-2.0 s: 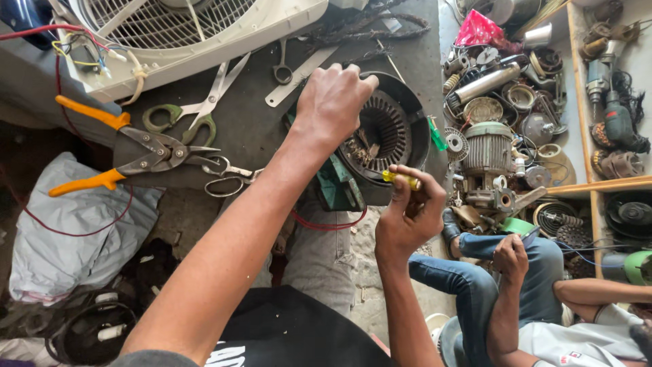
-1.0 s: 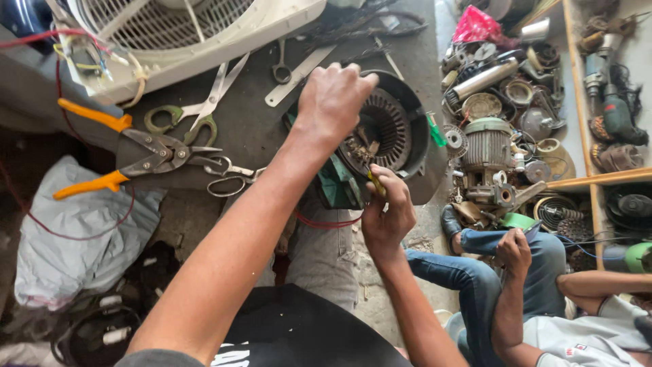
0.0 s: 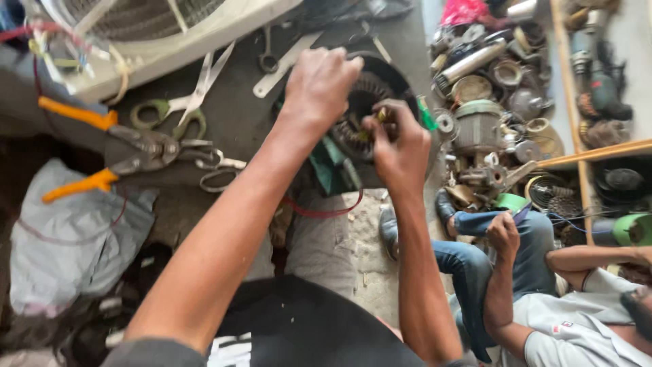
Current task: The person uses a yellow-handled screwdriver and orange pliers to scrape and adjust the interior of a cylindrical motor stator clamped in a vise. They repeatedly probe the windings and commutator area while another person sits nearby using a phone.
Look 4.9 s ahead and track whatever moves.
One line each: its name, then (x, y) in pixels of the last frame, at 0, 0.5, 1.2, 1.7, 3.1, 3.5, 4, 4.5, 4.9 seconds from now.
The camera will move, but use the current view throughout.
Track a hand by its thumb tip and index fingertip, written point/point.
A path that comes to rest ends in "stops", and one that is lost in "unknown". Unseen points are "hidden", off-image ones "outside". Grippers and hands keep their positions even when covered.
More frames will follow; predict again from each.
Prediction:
yellow-handled screwdriver: (381, 116) (392, 144) (381, 145) (368, 166) (387, 138) (383, 128) (387, 130) (387, 151) (389, 155)
left hand: (340, 92)/(351, 77) (336, 89)/(348, 77) (335, 89)/(348, 77) (339, 88)/(349, 74) (347, 132)/(361, 130) (348, 131)/(355, 127) (359, 139)/(360, 127) (362, 143)/(349, 126) (362, 141)/(350, 126)
right hand: (379, 119)/(385, 105) (396, 138)/(406, 129) (376, 140)/(394, 136) (364, 160)/(378, 161) (393, 132)/(401, 122) (389, 114)/(396, 105) (395, 127)/(405, 115) (395, 156)/(401, 144) (397, 159)/(403, 150)

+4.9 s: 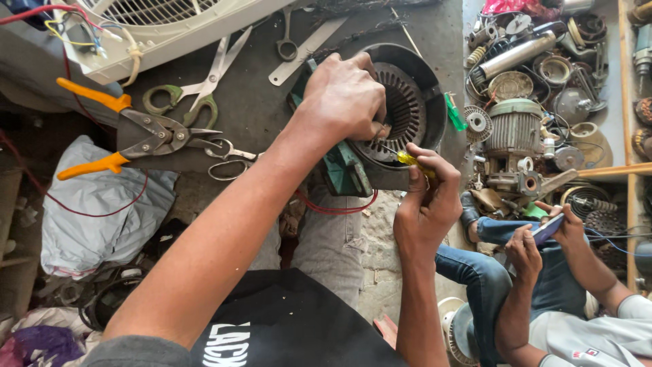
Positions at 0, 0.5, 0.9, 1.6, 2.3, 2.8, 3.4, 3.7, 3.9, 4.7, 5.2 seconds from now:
yellow-handled screwdriver: (407, 160) (407, 166) (402, 159) (405, 168) (397, 169) (416, 156) (407, 47) (401, 30) (399, 32) (401, 27) (390, 21)
orange-handled pliers: hidden hidden hidden hidden hidden hidden hidden hidden (434, 181) (485, 108) (441, 88)
left hand: (380, 140)/(369, 122) (380, 142)/(366, 124) (381, 140)/(368, 122) (385, 140)/(358, 122) (386, 135)/(369, 124) (388, 111)/(397, 97) (392, 58)/(383, 56) (388, 47)/(375, 36) (387, 48)/(374, 37) (390, 44)/(374, 34) (381, 39)/(368, 29)
right hand: (415, 164)/(424, 156) (401, 158)/(417, 160) (394, 151)/(409, 145) (395, 162)/(411, 161) (388, 163)/(404, 165) (406, 147)/(423, 144) (443, 139)/(457, 125) (430, 154)/(448, 131) (424, 203)/(429, 188) (480, 99)/(474, 78) (504, 73)/(440, 62)

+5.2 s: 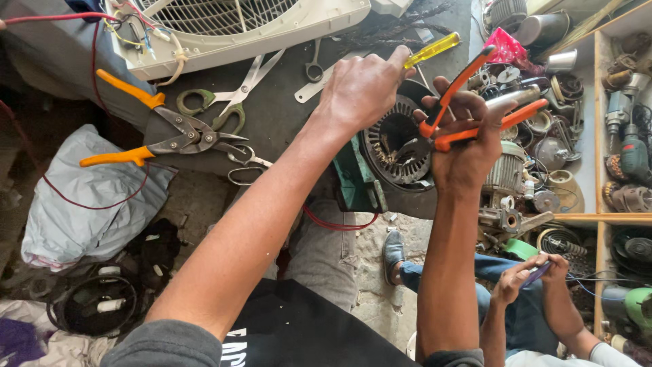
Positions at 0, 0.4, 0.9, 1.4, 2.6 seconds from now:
orange-handled pliers: (458, 118) (458, 120) (451, 124) (439, 108) (459, 131)
right hand: (515, 112)/(460, 97) (516, 117)/(465, 102) (497, 105)/(452, 104) (477, 82)/(443, 98) (508, 123)/(466, 98)

